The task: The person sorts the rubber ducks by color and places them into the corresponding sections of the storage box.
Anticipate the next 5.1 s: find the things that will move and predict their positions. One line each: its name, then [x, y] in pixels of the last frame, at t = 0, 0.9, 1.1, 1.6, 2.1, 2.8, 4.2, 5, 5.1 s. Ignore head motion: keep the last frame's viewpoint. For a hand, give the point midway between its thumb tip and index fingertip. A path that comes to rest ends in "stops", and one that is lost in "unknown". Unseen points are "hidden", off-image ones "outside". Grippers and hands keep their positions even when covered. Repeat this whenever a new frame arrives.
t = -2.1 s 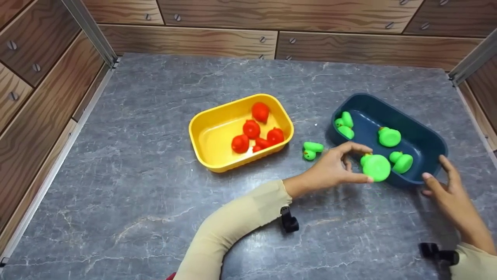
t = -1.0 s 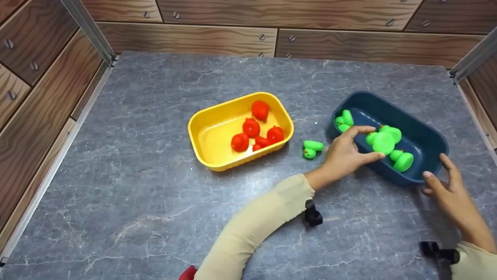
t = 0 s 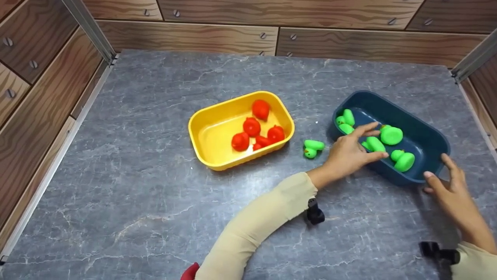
green rubber duck: [313, 148] [313, 148] [313, 148] [313, 148] [313, 148] [312, 147] [315, 153] [331, 152] [331, 151]
left hand: [386, 142] [364, 145] [358, 142] [346, 143] [334, 149] [325, 152] [325, 158] [339, 156] [339, 156]

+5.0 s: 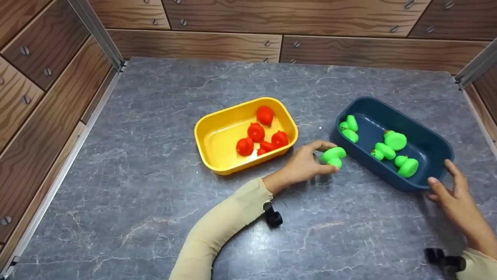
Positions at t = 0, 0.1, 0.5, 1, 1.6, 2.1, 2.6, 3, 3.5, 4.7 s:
green rubber duck: [334, 157] [334, 157] [339, 153] [350, 147] [371, 139] [387, 136] [391, 134] [392, 134] [393, 144] [396, 165]
left hand: [342, 162] [342, 162] [347, 158] [357, 151] [376, 143] [391, 141] [396, 138] [399, 139] [401, 147] [398, 150]

